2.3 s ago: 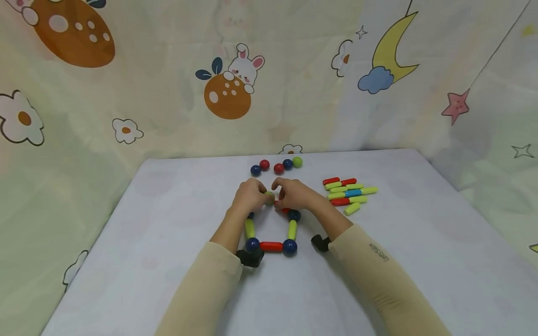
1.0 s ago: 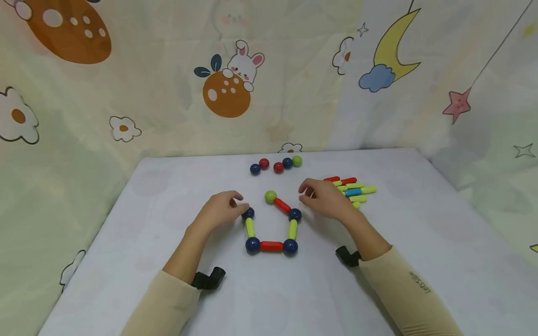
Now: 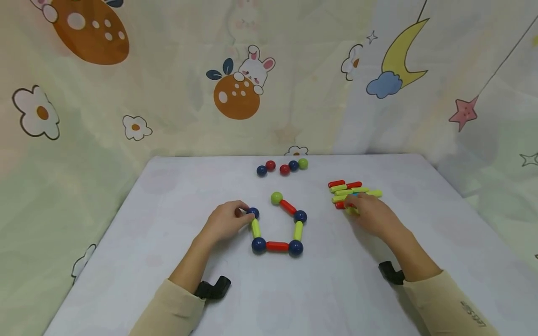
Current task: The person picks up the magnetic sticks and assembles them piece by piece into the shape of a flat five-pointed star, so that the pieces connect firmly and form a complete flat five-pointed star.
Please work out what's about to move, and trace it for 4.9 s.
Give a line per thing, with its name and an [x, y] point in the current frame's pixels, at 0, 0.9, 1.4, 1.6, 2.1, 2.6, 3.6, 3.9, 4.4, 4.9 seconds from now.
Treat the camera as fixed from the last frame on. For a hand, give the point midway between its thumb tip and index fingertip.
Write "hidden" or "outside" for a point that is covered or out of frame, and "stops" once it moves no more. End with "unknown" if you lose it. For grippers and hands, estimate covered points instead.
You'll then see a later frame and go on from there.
yellow magnetic stick: [355, 210] [318, 191] [278, 192] [271, 195] [262, 207] stops
left hand: [252, 215] [252, 215] [251, 215] [252, 216] [251, 216] [251, 216] [253, 217] [252, 217] [247, 205] [291, 228]
right hand: [350, 214] [319, 193] [278, 196] [270, 199] [263, 207] [273, 201] [291, 208] [301, 202] [337, 196] [350, 206]

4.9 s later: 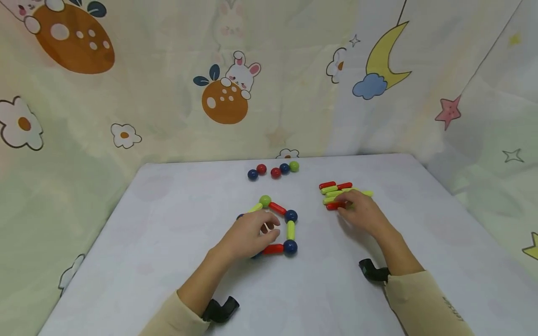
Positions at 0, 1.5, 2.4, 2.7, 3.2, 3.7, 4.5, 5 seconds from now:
magnetic stick and ball frame: [269, 227] [270, 228] [270, 228] [270, 228] [265, 225] [258, 222] stops
red magnetic stick: [335, 206] [341, 210] [315, 216] [313, 217] [298, 209] stops
yellow magnetic stick: [357, 205] [357, 205] [357, 205] [357, 205] [357, 205] [364, 209] [356, 211] [330, 215]
left hand: [281, 231] [295, 251] [299, 248] [299, 248] [296, 244] [289, 236] [289, 236] unknown
right hand: [340, 207] [340, 213] [311, 219] [308, 219] [318, 213] [363, 205] [353, 214] [327, 218]

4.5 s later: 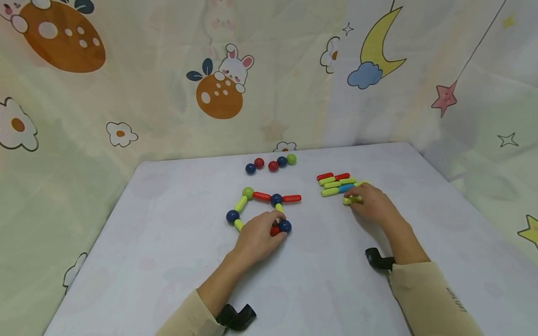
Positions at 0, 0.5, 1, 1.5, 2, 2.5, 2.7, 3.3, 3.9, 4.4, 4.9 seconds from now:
magnetic stick and ball frame: [256, 216] [256, 215] [257, 215] [257, 215] [256, 216] [256, 216] [256, 215] [247, 213] [239, 211] stops
red magnetic stick: [292, 198] [292, 198] [292, 198] [292, 198] [292, 198] [291, 200] [291, 200] [275, 193] stops
yellow magnetic stick: [352, 200] [326, 204] [307, 217] [300, 222] [299, 221] [282, 211] stops
red magnetic ball: [273, 166] [273, 166] [273, 166] [273, 166] [273, 166] [273, 166] [273, 166] [273, 166] [273, 167] [283, 175] [292, 192]
right hand: [351, 203] [325, 208] [305, 221] [298, 227] [297, 225] [296, 202] [297, 203] [284, 176] [272, 169] [278, 177] [290, 189]

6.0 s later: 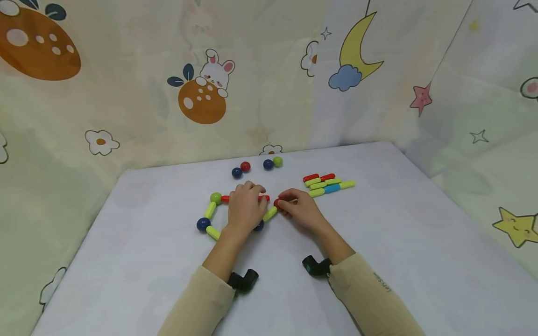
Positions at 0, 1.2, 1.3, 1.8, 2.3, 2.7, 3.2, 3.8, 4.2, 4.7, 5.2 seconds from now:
magnetic stick and ball frame: [229, 217] [233, 218] [233, 218] [239, 216] [243, 214] [242, 217] [243, 220] [244, 219] [239, 219] stops
red magnetic stick: [264, 199] [267, 202] [267, 203] [265, 200] [266, 195] [260, 194] [253, 193] [236, 193] stops
yellow magnetic stick: [270, 214] [270, 214] [270, 214] [273, 212] [274, 205] [271, 201] [267, 197] [250, 191] stops
red magnetic ball: [278, 203] [279, 204] [279, 204] [279, 200] [280, 193] [274, 190] [266, 187] [242, 184] stops
yellow magnetic stick: [317, 192] [317, 192] [317, 192] [317, 192] [317, 192] [317, 192] [317, 192] [317, 192] [315, 194] [312, 197] [303, 196]
yellow magnetic stick: [347, 184] [347, 184] [347, 184] [347, 184] [347, 184] [347, 184] [347, 184] [347, 184] [347, 184] [347, 191] [341, 194]
left hand: [267, 198] [269, 204] [269, 203] [231, 193] [221, 197] [221, 204] [220, 215] [219, 229] [216, 224] [231, 211] [239, 214]
right hand: [279, 202] [279, 200] [279, 201] [280, 197] [284, 194] [281, 196] [272, 200] [276, 197] [310, 186] [312, 199] [301, 197]

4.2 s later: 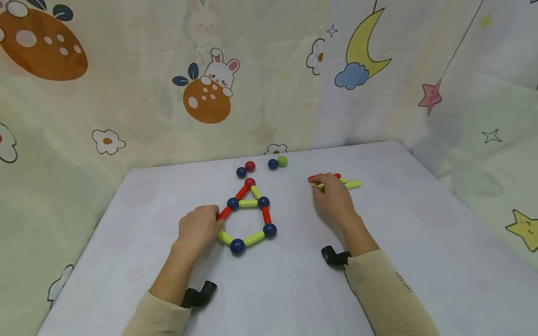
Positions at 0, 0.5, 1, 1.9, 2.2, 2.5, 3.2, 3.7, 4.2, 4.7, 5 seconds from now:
yellow magnetic stick: [320, 195] [317, 197] [308, 196] [278, 204] stops
light blue magnetic stick: [338, 192] [338, 192] [338, 192] [338, 192] [338, 192] [338, 192] [330, 198] [332, 192] [306, 205] [286, 225] [284, 225]
yellow magnetic stick: [353, 185] [353, 191] [345, 193] stops
left hand: [221, 223] [235, 211] [243, 214] [262, 209] [262, 210] [261, 211] [260, 211] [264, 210] [273, 234] stops
right hand: [315, 186] [317, 199] [306, 197] [276, 207] [279, 207] [293, 200] [338, 190] [334, 196] [305, 209] [285, 229] [283, 229]

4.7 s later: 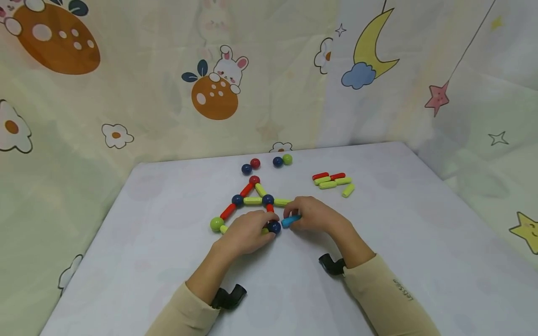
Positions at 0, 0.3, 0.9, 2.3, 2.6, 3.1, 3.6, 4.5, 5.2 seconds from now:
green magnetic ball: [288, 160] [288, 160] [288, 160] [293, 172] [295, 185] [302, 198] [299, 207] [298, 207] [297, 203]
left hand: [279, 230] [279, 230] [278, 230] [279, 231] [284, 229] [288, 211] [292, 207] [288, 204] [282, 196]
right hand: [289, 226] [287, 226] [292, 182] [290, 173] [292, 187] [299, 198] [299, 209] [299, 209] [297, 205]

